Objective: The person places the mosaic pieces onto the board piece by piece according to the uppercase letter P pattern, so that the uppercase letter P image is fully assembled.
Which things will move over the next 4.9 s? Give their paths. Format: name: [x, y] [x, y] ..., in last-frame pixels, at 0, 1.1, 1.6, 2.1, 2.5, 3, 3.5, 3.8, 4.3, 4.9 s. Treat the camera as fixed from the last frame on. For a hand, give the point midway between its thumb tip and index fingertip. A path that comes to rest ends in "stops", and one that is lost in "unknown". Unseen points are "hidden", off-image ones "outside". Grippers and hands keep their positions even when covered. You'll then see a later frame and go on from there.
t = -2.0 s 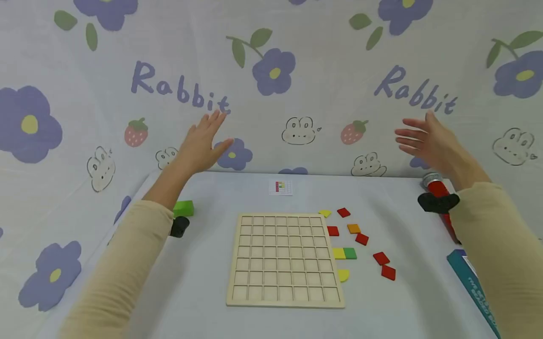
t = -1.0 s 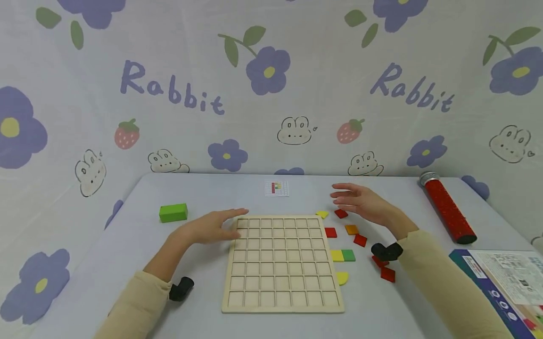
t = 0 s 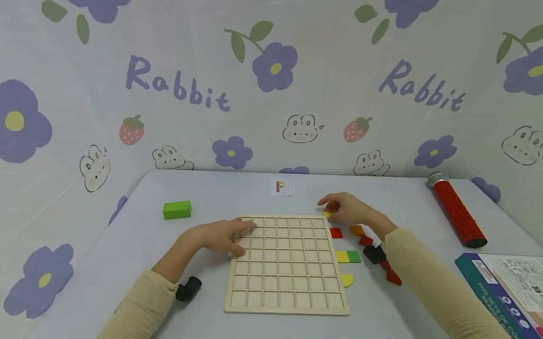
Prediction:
yellow quarter-circle tile: [327, 215] [331, 194] [308, 205] [299, 225] [298, 229] stops
right hand: [323, 208] [331, 192] [309, 202] [302, 219] [300, 222] [299, 219] [299, 223] [299, 220] [307, 209] [342, 195]

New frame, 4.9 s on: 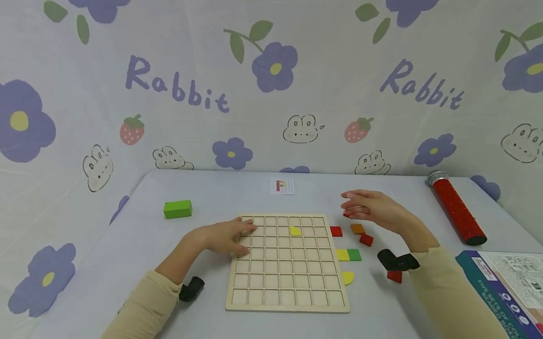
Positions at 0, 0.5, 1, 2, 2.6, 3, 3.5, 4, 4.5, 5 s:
orange square tile: [357, 229] [357, 229] [357, 229] [356, 229] [359, 226] [353, 222] [333, 214] [309, 219] [294, 222] [290, 221]
right hand: [342, 194] [348, 199] [356, 208] [348, 219] [351, 218] [349, 212] [332, 206] [312, 212] [299, 214] [294, 214]

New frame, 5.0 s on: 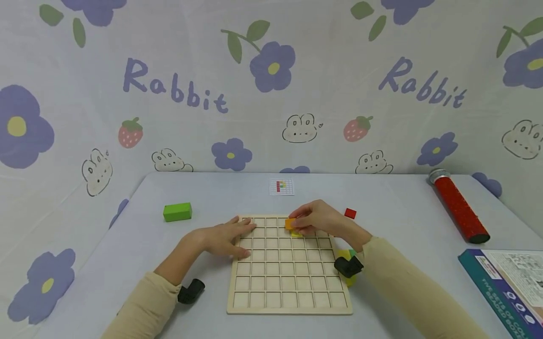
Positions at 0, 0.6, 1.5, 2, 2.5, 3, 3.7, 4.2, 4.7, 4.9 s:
red square tile: [337, 233] [337, 233] [337, 233] [337, 233] [337, 233] [338, 232] [338, 226] [326, 221] [299, 223] [291, 225]
right hand: [294, 217] [289, 221] [301, 209] [327, 203] [333, 217] [332, 223] [336, 219] [324, 215] [301, 216] [294, 217]

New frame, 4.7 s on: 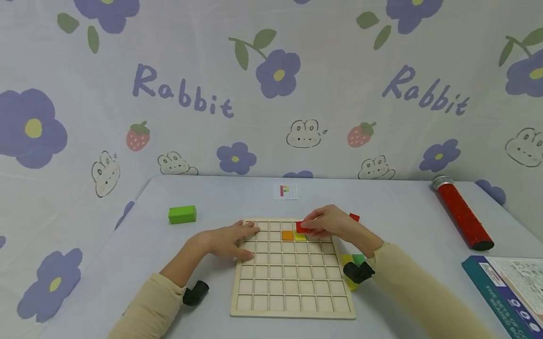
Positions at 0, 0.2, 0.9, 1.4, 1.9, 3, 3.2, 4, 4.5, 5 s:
red square tile: [302, 227] [294, 229] [279, 231] [276, 235] stops
red square tile: [372, 246] [372, 246] [372, 246] [372, 246] [372, 246] [372, 246] [372, 246] [373, 244] [374, 239] [360, 236]
right hand: [304, 219] [297, 221] [283, 222] [282, 223] [283, 220] [334, 211] [344, 214] [361, 235] [364, 235] [353, 229]

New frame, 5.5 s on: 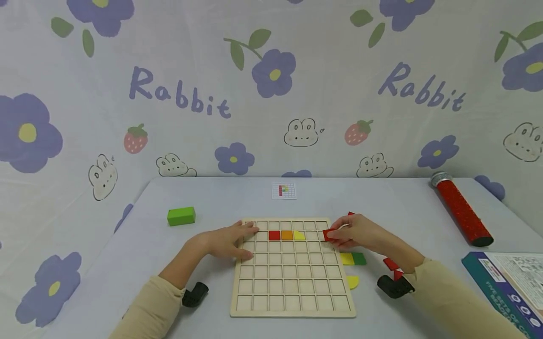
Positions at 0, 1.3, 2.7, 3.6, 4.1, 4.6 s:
red square tile: [329, 234] [282, 243] [275, 245] stops
right hand: [327, 227] [285, 234] [280, 234] [337, 221] [375, 250] [388, 265]

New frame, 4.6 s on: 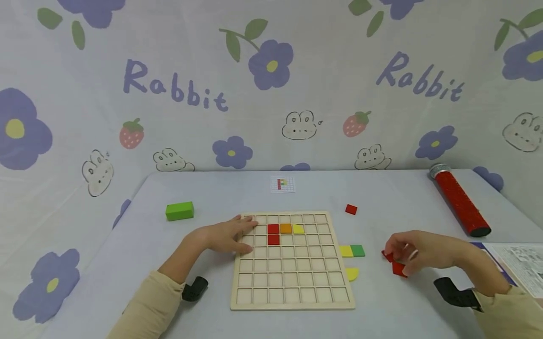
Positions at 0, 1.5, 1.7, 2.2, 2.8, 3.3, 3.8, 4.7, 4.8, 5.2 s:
red square tile: [399, 269] [382, 253] [377, 247] [354, 245] [309, 251] [286, 250] [275, 251] stops
red square tile: [388, 255] [378, 245] stops
right hand: [386, 256] [370, 247] [368, 240] [346, 235] [308, 239] [287, 237] [278, 240] [308, 221] [317, 218] [347, 211]

